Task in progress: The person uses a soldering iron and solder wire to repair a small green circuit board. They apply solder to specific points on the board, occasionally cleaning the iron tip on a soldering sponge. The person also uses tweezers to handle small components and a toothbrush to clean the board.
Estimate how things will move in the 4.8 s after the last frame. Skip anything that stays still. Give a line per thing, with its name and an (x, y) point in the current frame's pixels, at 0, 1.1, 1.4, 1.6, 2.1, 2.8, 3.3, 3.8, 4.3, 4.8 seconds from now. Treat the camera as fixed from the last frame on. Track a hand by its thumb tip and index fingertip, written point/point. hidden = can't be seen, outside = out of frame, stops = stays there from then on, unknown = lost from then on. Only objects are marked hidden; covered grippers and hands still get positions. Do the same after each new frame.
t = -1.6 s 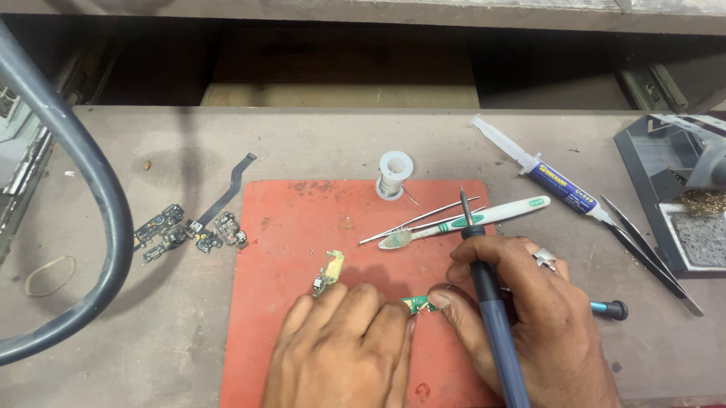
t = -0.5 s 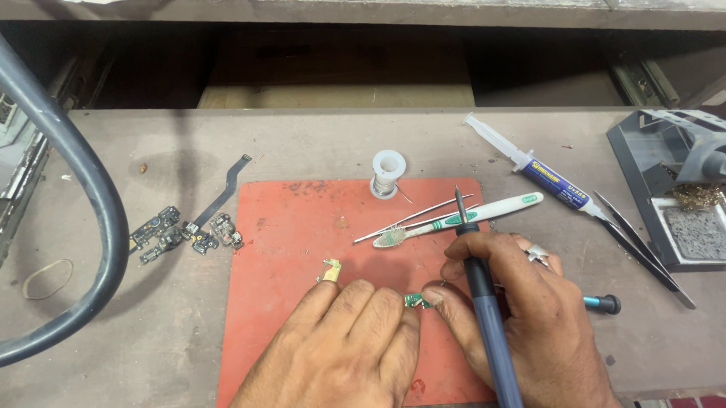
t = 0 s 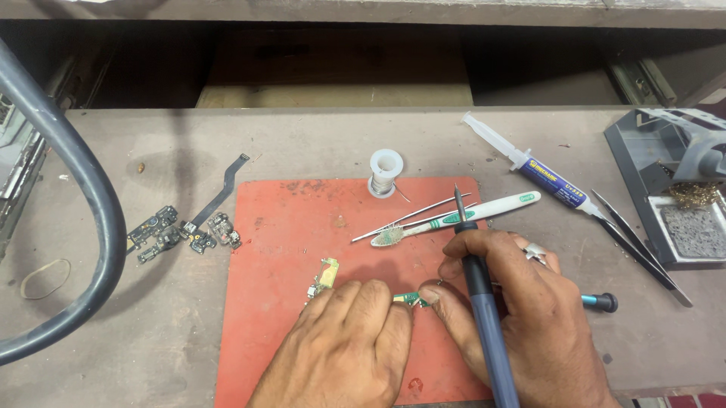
soldering iron: (483, 298) (508, 351) (474, 357) (466, 359) (454, 362) stops
strip of desoldering braid: (417, 301) (438, 291) (435, 289) (435, 288) (433, 289) (426, 293) stops
left hand: (392, 345)/(389, 316) (392, 348)/(401, 310) (390, 347)/(399, 309) (392, 345)/(399, 310) (390, 348)/(396, 313) (360, 327)/(384, 295) (389, 323)/(389, 308) (388, 321)/(383, 321) (391, 320)/(390, 312) (389, 320)/(388, 310)
right hand: (433, 294)/(456, 256) (496, 360)/(513, 315) (478, 363)/(490, 332) (467, 374)/(479, 340) (470, 395)/(459, 344) (483, 397)/(466, 343) (478, 394)/(468, 340) (478, 395)/(469, 346) (484, 396)/(468, 343) (474, 395)/(466, 342)

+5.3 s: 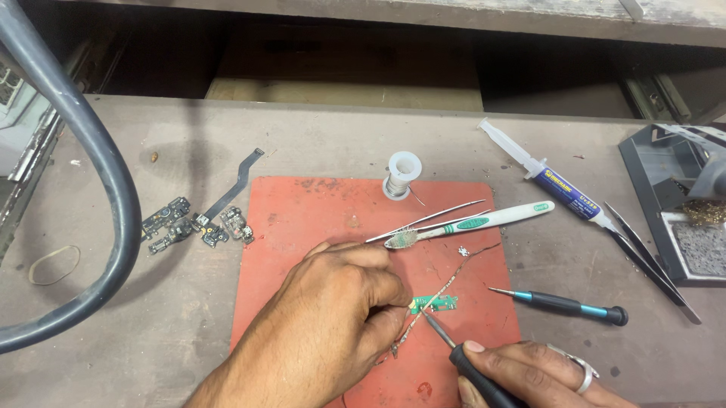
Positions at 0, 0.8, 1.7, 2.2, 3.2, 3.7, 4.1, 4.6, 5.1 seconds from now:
right hand: (479, 396)/(474, 345) (480, 396)/(473, 346) (484, 401)/(474, 349) (476, 396)/(471, 352) (470, 391)/(472, 345) (477, 395)/(479, 349) (479, 395)/(475, 349) (466, 382)/(480, 346) (462, 371)/(479, 338)

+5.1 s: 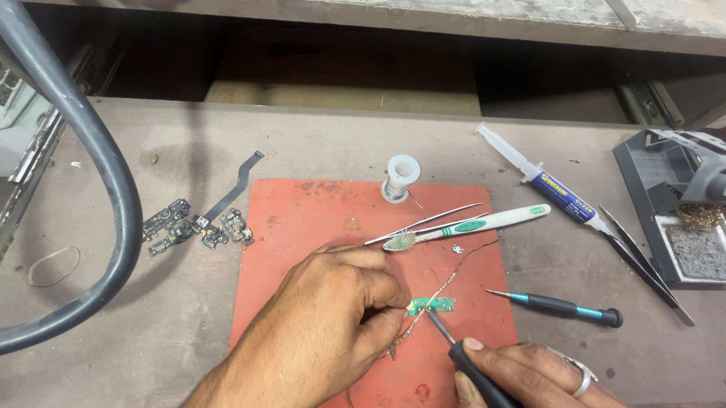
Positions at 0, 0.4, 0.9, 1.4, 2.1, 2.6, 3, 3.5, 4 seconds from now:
soldering iron: (465, 362) (466, 361) (465, 363) (465, 361) (462, 363) (465, 367) (526, 348) (511, 317) (512, 318)
strip of desoldering braid: (436, 295) (436, 295) (436, 295) (436, 295) (436, 295) (436, 295) (436, 295) (437, 306) (427, 321)
right hand: (460, 370)/(476, 338) (475, 393)/(475, 346) (479, 397)/(478, 350) (477, 394)/(473, 343) (485, 402)/(470, 348) (478, 399)/(475, 365) (515, 354)/(525, 326) (476, 287)/(462, 276) (495, 298)/(460, 274)

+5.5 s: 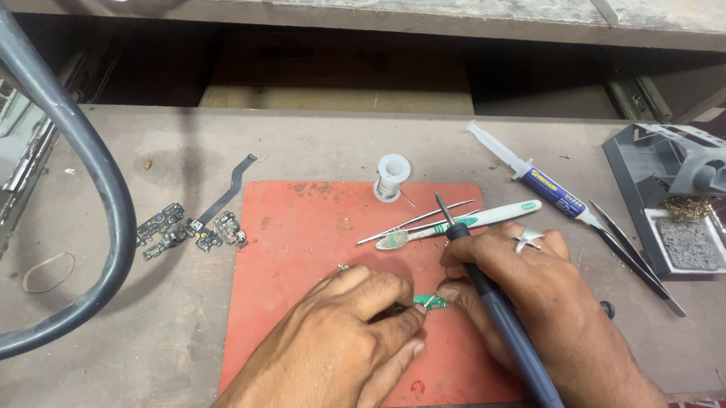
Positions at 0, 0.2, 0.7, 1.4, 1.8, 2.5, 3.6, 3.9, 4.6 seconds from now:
soldering iron: (496, 303) (523, 302) (480, 357) (468, 357) stops
strip of desoldering braid: (431, 300) (438, 288) (443, 284) (437, 283) (433, 295) stops
left hand: (409, 354)/(417, 326) (410, 355)/(415, 330) (412, 351)/(416, 326) (408, 348)/(414, 318) (399, 332)/(405, 301) (399, 327)/(406, 306) (392, 332)/(410, 304) (392, 342)/(420, 316) (395, 327)/(412, 307)
right hand: (452, 293)/(458, 268) (477, 298)/(476, 238) (472, 363)/(490, 341) (479, 385)/(471, 346) (489, 397)/(472, 346) (488, 394)/(474, 346) (468, 366)/(478, 340) (468, 363)/(479, 341) (465, 368)/(475, 341)

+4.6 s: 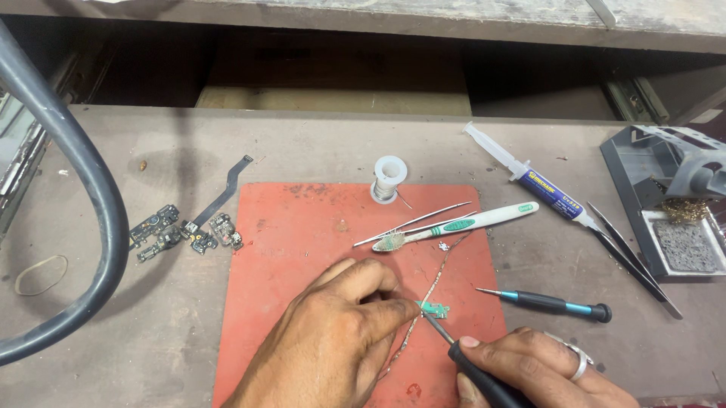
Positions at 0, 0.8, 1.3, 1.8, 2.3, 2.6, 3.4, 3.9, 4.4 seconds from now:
left hand: (392, 331)/(409, 310) (393, 336)/(419, 318) (388, 325)/(409, 304) (389, 325)/(410, 304) (395, 333)/(413, 312) (382, 337)/(418, 316) (384, 341)/(418, 320) stops
right hand: (463, 372)/(473, 344) (466, 371)/(477, 348) (462, 370)/(471, 344) (477, 389)/(470, 349) (481, 393)/(473, 353) (478, 390)/(472, 348) (469, 387)/(467, 348) (468, 376)/(475, 344) (478, 393)/(474, 352)

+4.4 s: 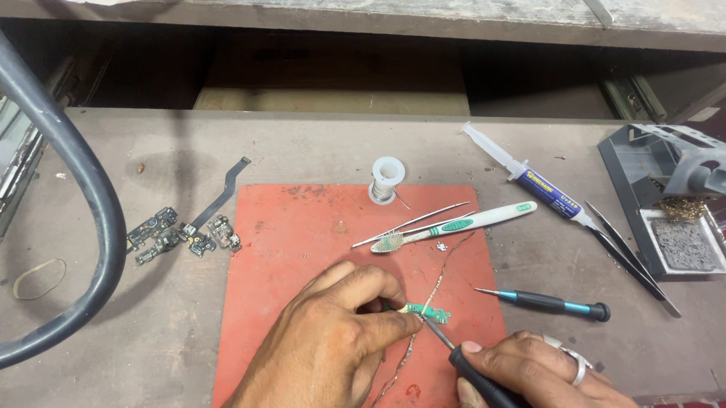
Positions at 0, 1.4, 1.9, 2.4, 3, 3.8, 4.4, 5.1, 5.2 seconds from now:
soldering iron: (464, 365) (495, 359) (616, 361) outside outside outside (631, 364) (581, 407) (583, 405)
small green circuit board: (425, 312) (422, 308) (437, 335) (437, 335) (437, 335) (437, 335) (437, 335) (433, 343) (434, 345)
strip of desoldering braid: (425, 307) (449, 275) (523, 267) hidden outside outside hidden hidden hidden
left hand: (382, 342)/(417, 323) (423, 341)/(405, 326) (421, 318)/(392, 322) (693, 56)/(576, 87) outside outside (436, 326)/(439, 309) (412, 359)/(405, 338) (418, 360)/(410, 338)
right hand: (476, 392)/(472, 351) (481, 348)/(499, 335) (629, 341)/(603, 335) outside outside outside (521, 321)/(518, 291) (514, 377)/(516, 348) (514, 377)/(515, 348)

